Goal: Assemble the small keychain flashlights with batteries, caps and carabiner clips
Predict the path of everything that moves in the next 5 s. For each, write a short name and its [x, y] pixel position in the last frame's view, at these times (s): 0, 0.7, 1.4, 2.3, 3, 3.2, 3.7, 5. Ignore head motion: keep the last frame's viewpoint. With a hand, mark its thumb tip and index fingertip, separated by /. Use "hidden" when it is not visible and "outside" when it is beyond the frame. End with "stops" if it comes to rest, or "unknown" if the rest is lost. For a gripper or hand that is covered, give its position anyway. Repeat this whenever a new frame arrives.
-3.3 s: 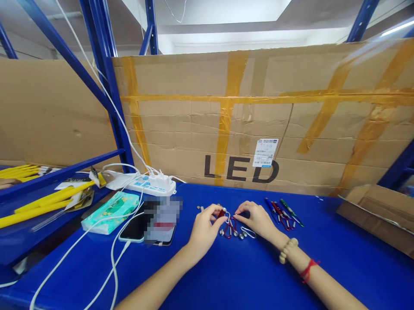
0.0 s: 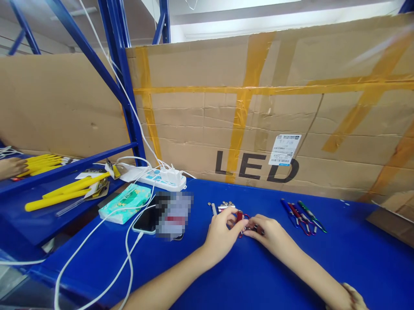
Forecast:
red mini flashlight: [238, 216] [243, 219] [239, 218] [246, 228] [239, 223] [247, 227] [252, 232] [214, 192]
silver flashlight end cap: hidden hidden [248, 215] [253, 226] [249, 219] [254, 225] [258, 232] [214, 186]
left hand: [246, 220]/[244, 217] [252, 219]/[250, 225] [243, 218]/[249, 218] [250, 229]/[257, 232] [249, 222]/[253, 222] [257, 225]/[254, 229] [261, 235]/[250, 238] [216, 189]/[219, 205]
right hand: [243, 229]/[247, 231] [247, 228]/[244, 227] [253, 215]/[251, 210] [252, 221]/[261, 234] [251, 220]/[255, 224] [258, 225]/[253, 225] [258, 230]/[258, 234] [262, 219]/[254, 222]

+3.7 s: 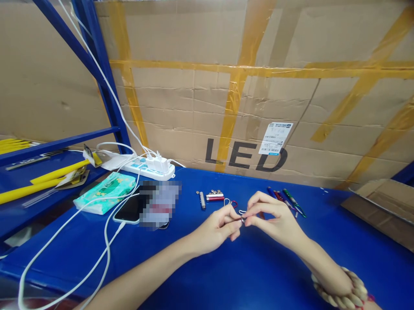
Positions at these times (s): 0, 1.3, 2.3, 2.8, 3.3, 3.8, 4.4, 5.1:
red mini flashlight: [237, 220] [200, 180] [215, 200] [218, 200] [217, 200] [218, 203] [218, 203] [229, 208]
red carabiner clip: hidden [232, 205] [231, 210] [236, 200] [232, 214] [240, 217] [238, 219] [241, 206]
silver flashlight end cap: [243, 220] [201, 174] [217, 191] [218, 189] [220, 189] [219, 190] [222, 192] [233, 206]
left hand: [246, 222]/[235, 225] [203, 176]/[206, 194] [225, 190]/[223, 211] [231, 196]/[228, 211] [231, 203]/[222, 209] [238, 206]/[223, 209] [230, 203]/[225, 210] [232, 208]/[229, 224]
right hand: [243, 217]/[243, 221] [248, 206]/[241, 209] [238, 215]/[237, 216] [240, 198]/[238, 204] [233, 213]/[230, 214] [235, 214]/[233, 214] [234, 218]/[225, 214] [246, 208]/[237, 201]

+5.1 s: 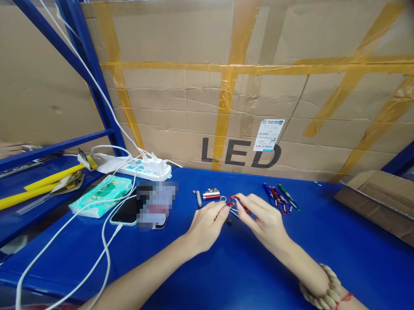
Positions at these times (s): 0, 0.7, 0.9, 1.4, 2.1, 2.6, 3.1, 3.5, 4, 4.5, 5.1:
red mini flashlight: [223, 205] [217, 204] [217, 200] [220, 209] [265, 192] [260, 190] stops
red mini flashlight: [212, 197] [212, 197] [212, 197] [212, 197] [212, 197] [213, 198] [214, 202] [216, 203] [210, 187] [210, 192] [203, 183]
red carabiner clip: [235, 203] [237, 199] [236, 202] [241, 206] [261, 202] [270, 201] stops
left hand: [226, 205]/[224, 221] [223, 199]/[227, 204] [223, 200]/[227, 198] [229, 211]/[227, 213] [213, 200]/[213, 193] [210, 205]/[217, 198] [211, 207]/[214, 202] [209, 205]/[214, 202] [216, 195]/[217, 193] [218, 196]/[219, 191] [212, 187]/[212, 185]
right hand: [239, 205]/[231, 198] [239, 204]/[230, 196] [233, 210]/[225, 189] [234, 205]/[226, 202] [257, 189]/[254, 190] [266, 199]/[262, 198] [235, 208]/[232, 208] [234, 208]/[231, 207] [235, 207]/[230, 203] [234, 206]/[230, 199] [220, 210]/[217, 189]

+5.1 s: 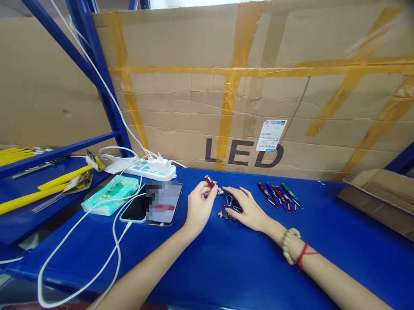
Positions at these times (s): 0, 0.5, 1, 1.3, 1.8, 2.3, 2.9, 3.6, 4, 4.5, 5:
red mini flashlight: [210, 182] [209, 181] [216, 195] [219, 198] [222, 199] [221, 199] [220, 202] [208, 186] [208, 187] [213, 196] [217, 200]
left hand: [218, 185]/[217, 184] [217, 185]/[217, 184] [222, 196]/[225, 192] [221, 203]/[229, 196] [227, 201]/[230, 199] [226, 202]/[229, 196] [224, 203]/[229, 198] [214, 187]/[216, 185] [213, 188]/[217, 184] [220, 196]/[224, 193] [222, 201]/[227, 202]
right hand: [225, 208]/[222, 188] [224, 206]/[220, 185] [235, 193]/[227, 189] [233, 196]/[230, 195] [234, 199]/[236, 201] [233, 198]/[229, 196] [230, 202]/[229, 201] [235, 195]/[229, 192] [228, 194]/[219, 189] [228, 196]/[226, 195] [230, 198]/[230, 199]

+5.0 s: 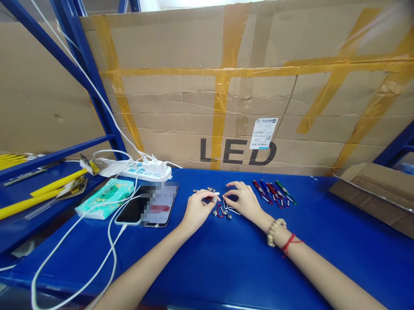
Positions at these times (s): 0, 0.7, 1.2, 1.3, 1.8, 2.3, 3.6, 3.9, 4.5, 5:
red mini flashlight: [210, 199] [209, 201] [209, 201] [209, 201] [197, 189] [202, 192] [211, 200] [213, 201] [212, 201] [199, 188]
left hand: [216, 200]/[221, 201] [215, 201]/[220, 196] [214, 202]/[218, 196] [214, 202]/[219, 196] [205, 186]/[207, 185] [210, 188]/[211, 189] [219, 199]/[225, 200] [220, 200]/[227, 202] [218, 200]/[224, 201] [208, 185]/[212, 185]
right hand: [224, 197]/[225, 198] [222, 199]/[220, 198] [220, 202]/[217, 200] [219, 203]/[217, 200] [218, 201]/[215, 190] [212, 209]/[210, 187] [231, 193]/[232, 196] [232, 194]/[233, 196] [222, 197]/[217, 198] [217, 206]/[214, 201]

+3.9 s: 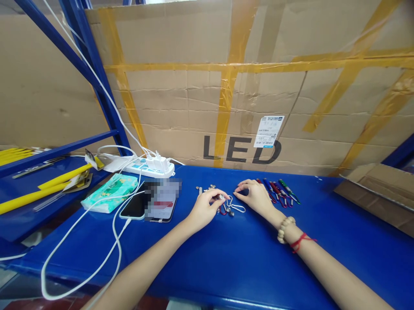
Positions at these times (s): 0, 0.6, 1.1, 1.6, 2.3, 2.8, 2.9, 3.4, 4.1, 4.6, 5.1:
red mini flashlight: [216, 198] [215, 198] [203, 184] [210, 190] [220, 202] [221, 204] [221, 204] [222, 206] [226, 207] [226, 206] [208, 189]
silver flashlight end cap: [218, 211] [218, 211] [218, 211] [224, 192] [227, 198] [229, 207] [229, 207] [230, 202] [231, 206] [230, 205] [213, 183]
left hand: [224, 197]/[230, 199] [221, 197]/[228, 199] [211, 182]/[215, 182] [219, 188]/[223, 188] [226, 202]/[228, 208] [227, 209]/[226, 215] [227, 209]/[226, 214] [230, 206]/[233, 205] [231, 208]/[235, 213] [228, 207]/[229, 212] [215, 185]/[216, 189]
right hand: [235, 192]/[236, 194] [226, 194]/[220, 194] [220, 203]/[217, 198] [226, 194]/[225, 195] [228, 198]/[230, 200] [229, 206]/[235, 219] [227, 207]/[236, 220] [230, 202]/[236, 212] [234, 205]/[232, 207] [229, 202]/[231, 208] [225, 214]/[227, 209]

